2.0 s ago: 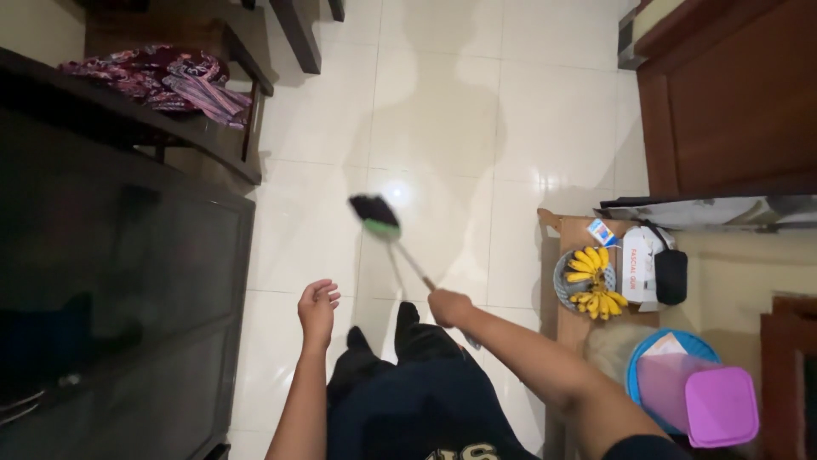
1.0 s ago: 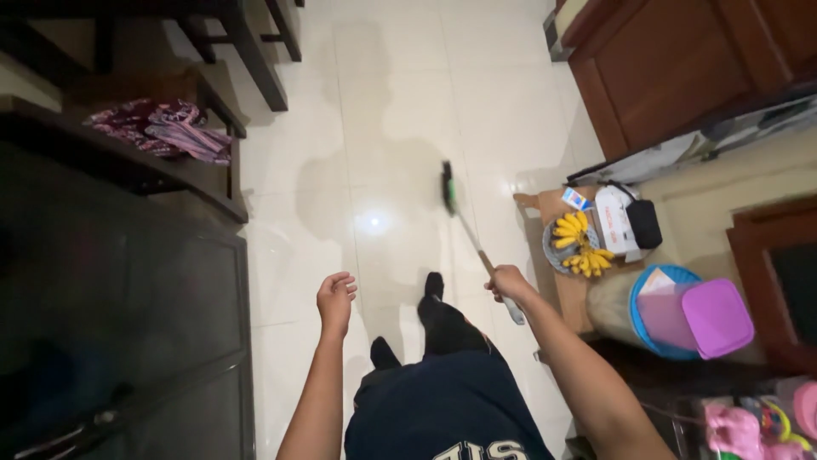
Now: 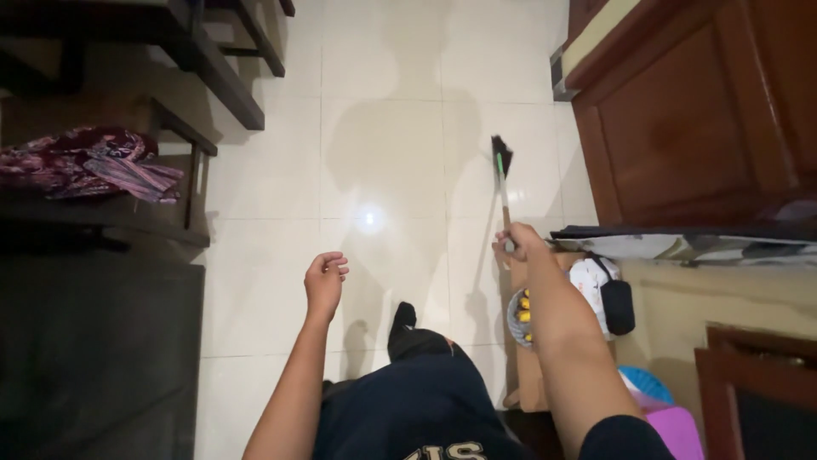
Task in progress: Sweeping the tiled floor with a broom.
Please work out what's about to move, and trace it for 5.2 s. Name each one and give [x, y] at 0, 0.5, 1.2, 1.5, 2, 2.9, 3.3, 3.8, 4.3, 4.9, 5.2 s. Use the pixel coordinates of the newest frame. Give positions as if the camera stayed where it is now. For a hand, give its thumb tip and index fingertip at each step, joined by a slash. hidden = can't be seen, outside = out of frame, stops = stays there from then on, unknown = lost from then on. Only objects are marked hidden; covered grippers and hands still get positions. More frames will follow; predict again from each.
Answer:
broom with green head and black bristles: [504, 198] [508, 165] [419, 245] [401, 309] [398, 306] outside [308, 378] [303, 343] [220, 411] outside outside
left hand: [332, 262]/[341, 255] [335, 261]/[343, 253] [312, 285]/[320, 278] [293, 314]/[301, 304] [229, 405]/[236, 391] [216, 447]/[222, 433] outside outside outside outside outside
right hand: [499, 235]/[497, 235] [503, 208]/[505, 206] [466, 289]/[464, 288] [446, 340]/[450, 345] [418, 356]/[425, 358] outside [359, 428]/[362, 421] [312, 382]/[320, 381] [280, 442]/[282, 429] outside outside

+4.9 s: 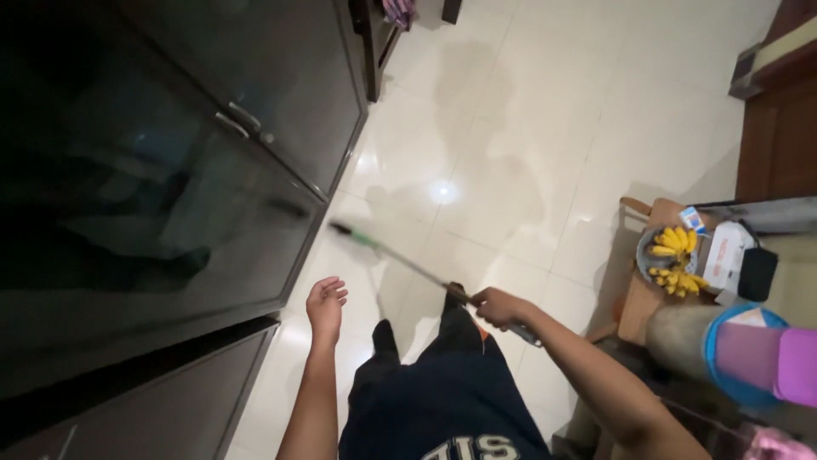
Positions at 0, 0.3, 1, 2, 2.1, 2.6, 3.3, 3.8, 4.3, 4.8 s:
broom with green head and black bristles: [415, 268] [450, 230] [399, 317] [405, 345] [409, 343] [351, 372] outside outside outside outside
left hand: [332, 287]/[336, 278] [311, 307]/[317, 297] [311, 333]/[317, 324] [277, 438]/[284, 428] [264, 458]/[271, 447] outside outside outside outside outside
right hand: [482, 316]/[469, 306] [478, 290]/[478, 286] [427, 359]/[428, 353] [431, 406]/[431, 403] [429, 395]/[433, 397] [379, 419]/[384, 424] outside outside outside outside

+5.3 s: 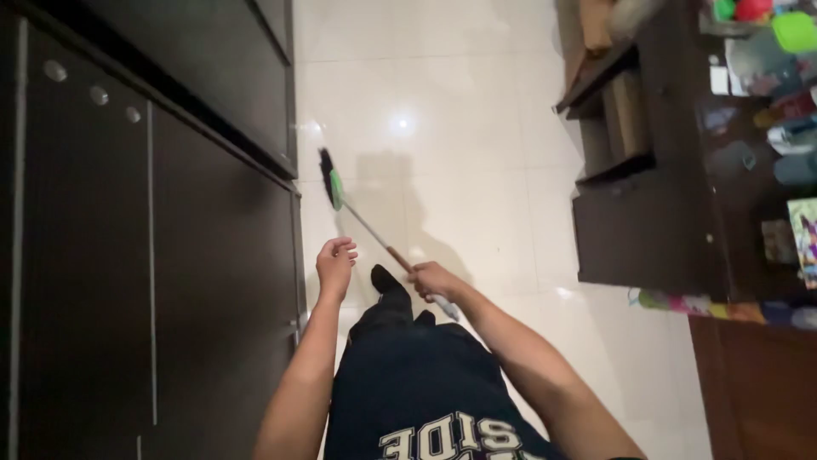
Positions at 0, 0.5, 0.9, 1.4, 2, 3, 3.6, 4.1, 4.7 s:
broom with green head and black bristles: [365, 226] [445, 276] [484, 297] [371, 259] [421, 264] [440, 284] [383, 234] [470, 247] [509, 335]
left hand: [343, 246]/[350, 239] [385, 260]/[393, 255] [399, 252]/[407, 250] [345, 215]/[352, 214] [356, 212]/[366, 210] [392, 224]/[401, 224] [369, 225]/[378, 223] [364, 222]/[376, 220] [411, 239]/[417, 239]
right hand: [407, 277]/[405, 278] [474, 328]/[476, 332] [500, 375]/[498, 365] [395, 323]/[395, 323] [429, 321]/[426, 325] [419, 373]/[425, 364] [381, 279]/[380, 283] [459, 292]/[456, 294] [477, 388]/[475, 387]

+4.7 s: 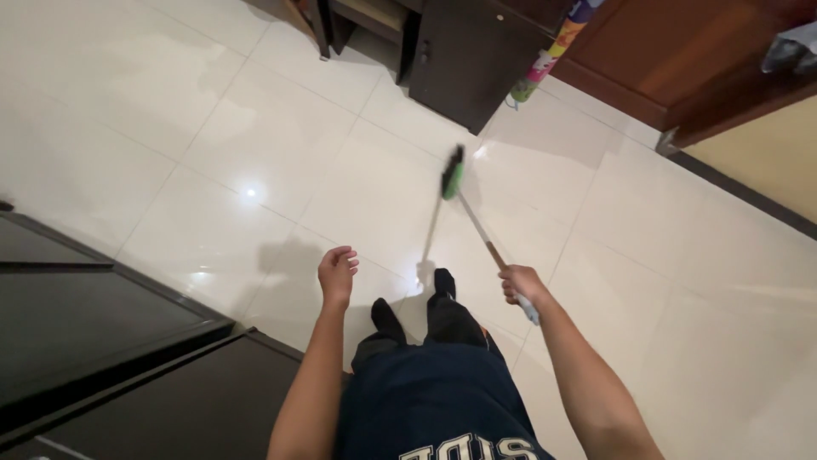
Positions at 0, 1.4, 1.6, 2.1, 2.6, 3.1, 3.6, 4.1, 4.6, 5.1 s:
broom with green head and black bristles: [475, 221] [346, 181] [388, 157] [495, 179] [493, 181] [380, 256] [380, 317] [449, 241] [518, 242] [423, 300]
left hand: [346, 254]/[350, 248] [298, 288]/[301, 281] [315, 271]/[318, 264] [374, 213]/[378, 206] [378, 221]/[383, 217] [362, 265]/[364, 259] [349, 338]/[348, 329] [362, 320]/[363, 310] [398, 302]/[402, 295] [399, 303]/[403, 294]
right hand: [500, 274]/[499, 274] [373, 204]/[374, 208] [408, 185]/[410, 188] [509, 211]/[509, 211] [528, 234]/[529, 246] [446, 271]/[436, 270] [429, 315]/[431, 314] [490, 267]/[487, 270] [541, 281]/[538, 287] [470, 328]/[466, 333]

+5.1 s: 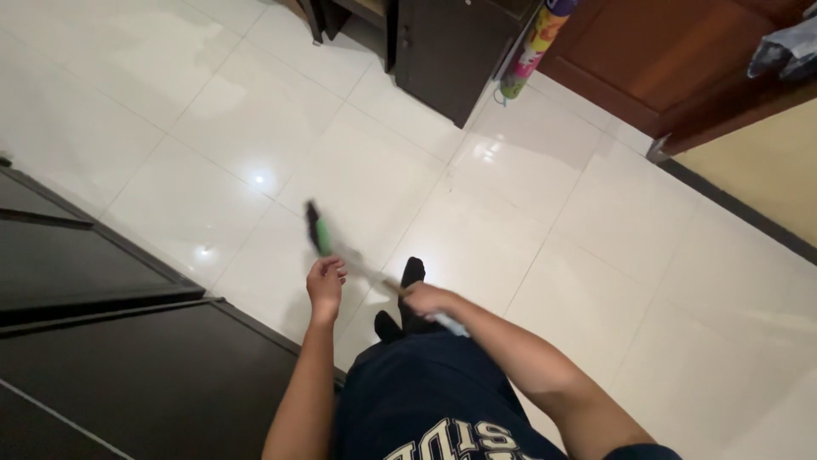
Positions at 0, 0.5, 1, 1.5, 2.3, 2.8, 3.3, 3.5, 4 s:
broom with green head and black bristles: [361, 267] [339, 291] [404, 179] [466, 159] [354, 126] [411, 92] [442, 114] [414, 95] [318, 76]
left hand: [333, 265]/[338, 258] [302, 270]/[307, 265] [302, 234]/[308, 228] [336, 185]/[341, 179] [341, 103]/[348, 103] [326, 82]/[333, 84] [365, 84]/[372, 85] [360, 79]/[368, 82] [310, 80]/[317, 80]
right hand: [404, 299]/[402, 304] [377, 307]/[370, 301] [428, 211]/[428, 220] [480, 203]/[479, 208] [365, 144]/[373, 161] [418, 130]/[419, 133] [447, 161]/[445, 164] [427, 145]/[424, 148] [348, 112]/[350, 116]

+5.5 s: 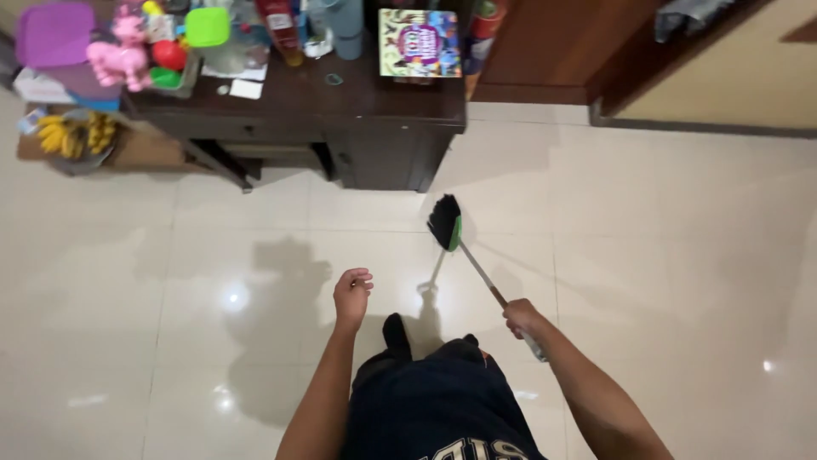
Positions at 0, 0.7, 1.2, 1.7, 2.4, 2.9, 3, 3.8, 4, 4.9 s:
broom with green head and black bristles: [477, 268] [382, 313] [469, 290] [567, 284] [451, 316] [489, 294] [516, 292] [597, 285] [540, 296] [539, 288]
left hand: [360, 278]/[367, 271] [373, 278]/[379, 274] [395, 285]/[400, 282] [426, 279]/[432, 276] [439, 280]/[444, 276] [444, 294]/[448, 290] [447, 296]/[451, 291] [483, 292]/[489, 288] [490, 292]/[496, 287] [476, 294]/[481, 291]
right hand: [504, 312]/[505, 315] [412, 340]/[415, 345] [500, 329]/[501, 334] [574, 330]/[574, 331] [478, 343]/[487, 361] [515, 326]/[518, 333] [539, 325]/[540, 331] [612, 336]/[608, 339] [572, 343]/[562, 341] [562, 326]/[562, 333]

